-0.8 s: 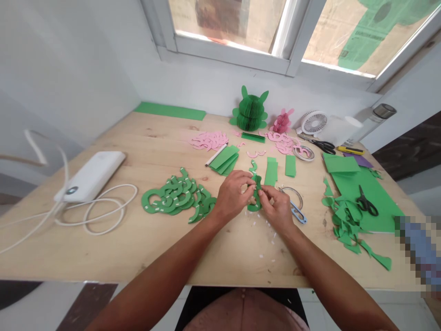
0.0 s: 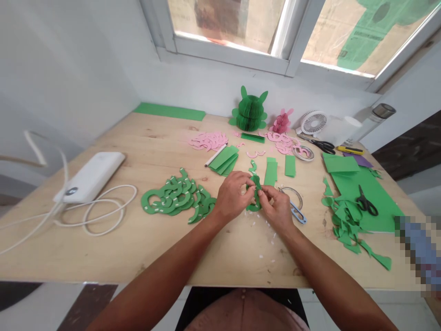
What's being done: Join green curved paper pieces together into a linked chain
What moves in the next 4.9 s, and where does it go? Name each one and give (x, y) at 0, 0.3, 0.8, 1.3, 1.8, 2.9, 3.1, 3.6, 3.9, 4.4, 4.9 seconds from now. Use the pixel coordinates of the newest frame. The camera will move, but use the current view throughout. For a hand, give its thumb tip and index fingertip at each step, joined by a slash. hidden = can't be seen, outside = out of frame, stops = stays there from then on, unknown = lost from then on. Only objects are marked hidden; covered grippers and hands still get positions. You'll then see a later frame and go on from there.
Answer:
green curved paper piece: (256, 194) (255, 194) (256, 194) (256, 194) (258, 192) (256, 194) (256, 193) (260, 190) (261, 189) (263, 189) (262, 186)
left hand: (252, 187)/(255, 189) (251, 188)/(256, 190) (250, 188)/(255, 190) (251, 187)/(255, 190) (251, 187)/(255, 190) (252, 188)/(255, 191) (252, 188)/(255, 191) (247, 176)/(247, 182) (246, 180)/(248, 180) (264, 197)/(260, 174) (263, 197)/(258, 174)
right hand: (260, 193)/(254, 191) (261, 194)/(254, 191) (260, 191)/(253, 191) (261, 193)/(254, 191) (263, 190)/(256, 188) (261, 193)/(255, 191) (261, 193)/(255, 192) (265, 188)/(259, 187) (266, 187)/(260, 186) (267, 186)/(262, 184) (270, 184)/(263, 182)

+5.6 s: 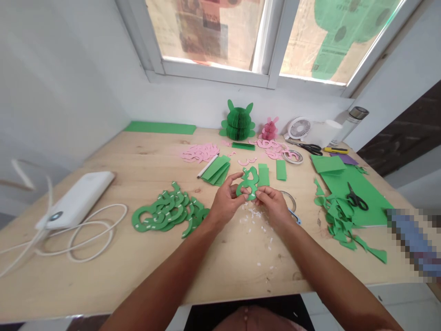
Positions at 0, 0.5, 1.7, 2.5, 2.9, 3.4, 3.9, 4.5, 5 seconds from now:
green curved paper piece: (249, 185) (256, 182) (253, 182) (253, 183) (254, 183) (253, 184) (257, 183) (258, 182) (255, 183)
left hand: (252, 196)/(244, 175) (251, 197)/(256, 195) (249, 195)/(251, 194) (247, 195)/(250, 193) (250, 195)/(252, 198) (249, 196)/(252, 198) (246, 199)/(253, 197) (242, 191)/(248, 189) (251, 191)/(248, 186)

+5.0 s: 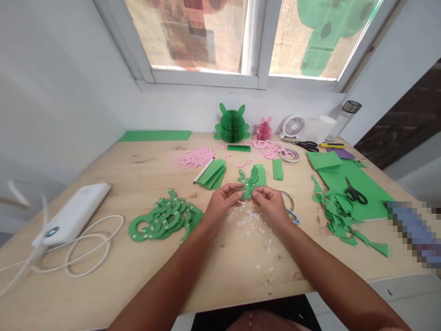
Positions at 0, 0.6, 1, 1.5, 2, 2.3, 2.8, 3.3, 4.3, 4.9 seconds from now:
green curved paper piece: (249, 185) (249, 185) (249, 187) (244, 189) (246, 191) (245, 191) (246, 194) (244, 203) (244, 207) (245, 210)
left hand: (245, 193)/(243, 187) (248, 198)/(245, 189) (248, 196)/(246, 190) (245, 193)/(243, 196) (246, 195)/(245, 198) (245, 193)/(244, 194) (245, 195)/(243, 198) (248, 194)/(246, 192) (245, 194)/(245, 197) (245, 194)/(247, 199)
right hand: (251, 193)/(251, 197) (256, 189)/(252, 198) (251, 194)/(251, 196) (247, 199)/(245, 200) (248, 198)/(250, 204) (247, 199)/(250, 206) (247, 199)/(253, 207) (247, 197)/(250, 203) stops

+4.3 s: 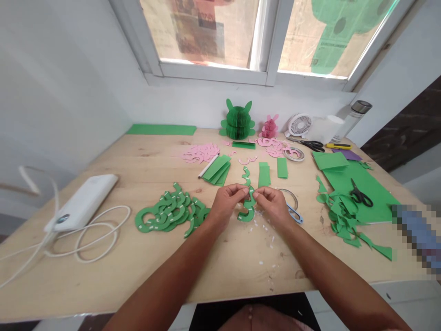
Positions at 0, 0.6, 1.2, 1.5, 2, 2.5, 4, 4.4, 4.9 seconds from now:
left hand: (250, 191)/(250, 194) (251, 191)/(252, 196) (251, 193)/(252, 193) (250, 193)/(251, 193) (249, 193)/(251, 195) (250, 193)/(251, 195) (248, 193)/(251, 196) (244, 192)/(246, 194) (238, 188)/(241, 187)

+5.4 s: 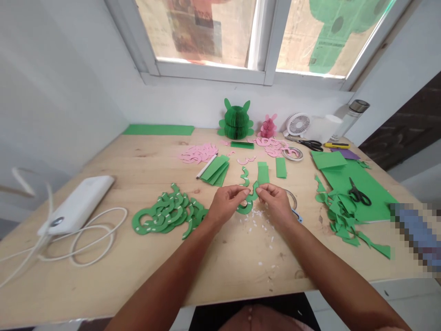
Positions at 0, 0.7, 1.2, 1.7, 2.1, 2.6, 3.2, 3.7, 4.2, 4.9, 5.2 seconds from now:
green curved paper piece: (249, 199) (250, 194) (248, 189) (248, 189) (249, 188) (247, 184) (248, 184) (242, 181) (240, 181) (241, 180) (239, 177)
blue utility knife: (297, 217) (297, 217) (297, 217) (297, 217) (297, 217) (297, 217) (297, 217) (291, 210) (286, 205) (278, 195) (258, 187)
left hand: (251, 193)/(253, 194) (251, 193)/(248, 191) (249, 191)/(245, 196) (249, 192)/(247, 197) (250, 193)/(247, 195) (246, 189)/(244, 190) (250, 190)/(248, 191) (242, 186)/(237, 186) stops
right hand: (256, 189)/(258, 195) (253, 192)/(257, 200) (252, 194)/(252, 197) (252, 195)/(253, 197) (252, 195)/(253, 196) (258, 189)/(254, 191) (257, 193)/(254, 190) (267, 184)/(263, 183) (282, 196)/(278, 189) (275, 194)/(271, 188) (257, 188)/(253, 186)

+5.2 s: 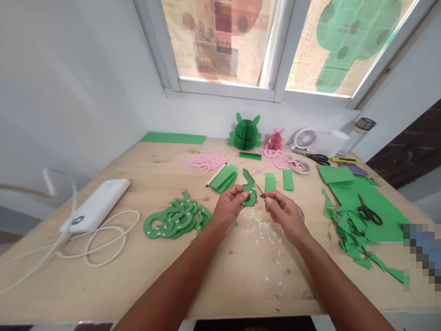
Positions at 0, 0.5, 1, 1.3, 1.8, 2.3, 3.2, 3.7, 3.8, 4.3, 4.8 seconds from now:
blue utility knife: (267, 198) (266, 202) (268, 204) (268, 204) (269, 205) (268, 205) (268, 206) (269, 207) (269, 207) (269, 207) (271, 204)
right hand: (266, 199)/(261, 197) (263, 206)/(258, 200) (265, 206)/(258, 199) (264, 207)/(259, 199) (265, 207)/(259, 201) (264, 208)/(258, 202) (264, 209)/(259, 203) (265, 210)/(261, 204) (265, 209)/(261, 204) (265, 210)/(261, 206) (267, 208)/(264, 203)

